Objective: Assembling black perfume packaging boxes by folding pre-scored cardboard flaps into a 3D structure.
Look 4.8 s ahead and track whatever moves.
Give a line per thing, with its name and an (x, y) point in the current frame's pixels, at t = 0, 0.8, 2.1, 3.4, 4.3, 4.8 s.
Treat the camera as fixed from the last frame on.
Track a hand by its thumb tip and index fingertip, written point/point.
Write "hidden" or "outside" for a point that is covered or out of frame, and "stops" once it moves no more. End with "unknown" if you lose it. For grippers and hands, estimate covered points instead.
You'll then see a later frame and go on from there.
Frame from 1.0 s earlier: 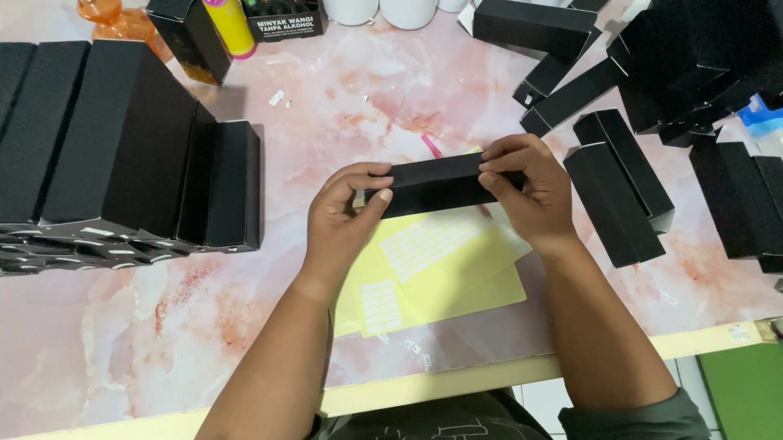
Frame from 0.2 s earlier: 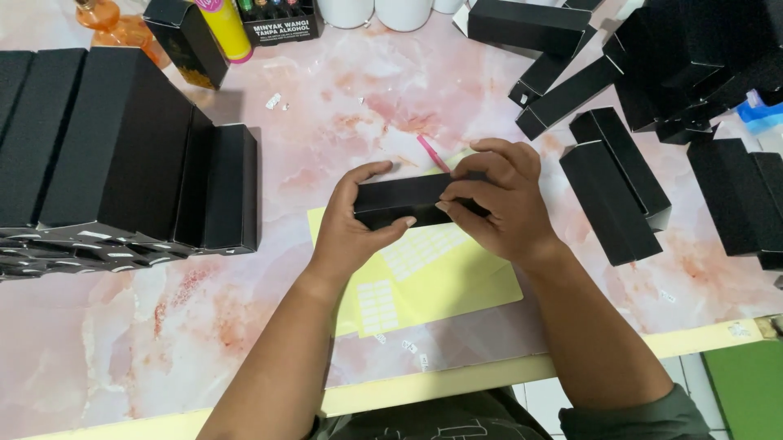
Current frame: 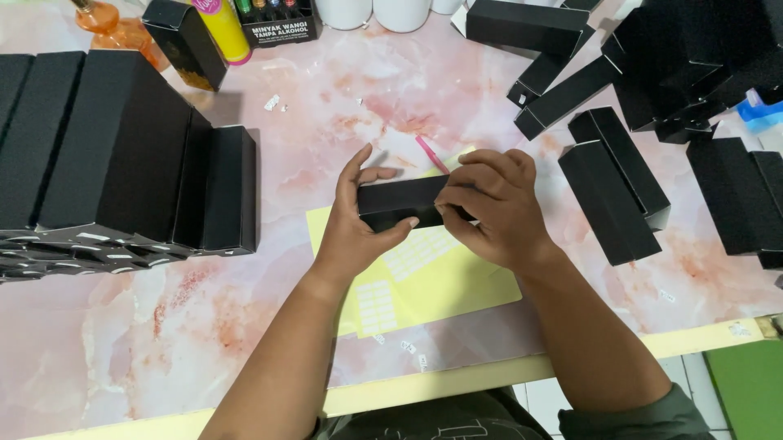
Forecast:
long black cardboard box: (432, 200) (455, 205) (429, 178) (433, 189) (430, 192) (412, 184)
left hand: (415, 223)/(366, 147) (427, 235)/(371, 154) (421, 234)/(341, 139) (414, 219)/(345, 143) (409, 219)/(334, 137) (392, 214)/(319, 135)
right hand: (441, 200)/(442, 203) (399, 206)/(398, 206) (481, 161)/(482, 147) (438, 191)/(446, 189) (422, 196)/(425, 206) (486, 167)/(507, 121)

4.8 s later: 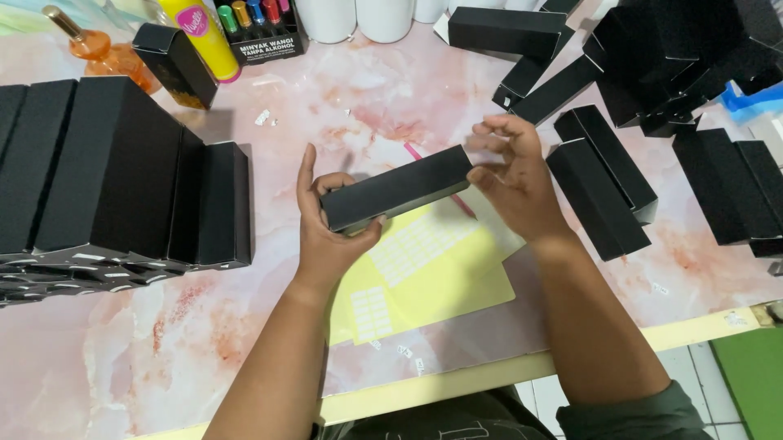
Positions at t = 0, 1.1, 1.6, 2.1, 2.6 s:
long black cardboard box: (398, 191) (411, 184) (415, 176) (397, 186) (392, 198)
left hand: (380, 221)/(304, 148) (356, 195)/(326, 152) (349, 186)/(311, 162) (373, 196)/(358, 193) (369, 198)/(355, 193)
right hand: (469, 170)/(487, 125) (440, 181)/(444, 173) (442, 180)/(448, 174) (464, 170)/(468, 129) (456, 190)/(479, 212)

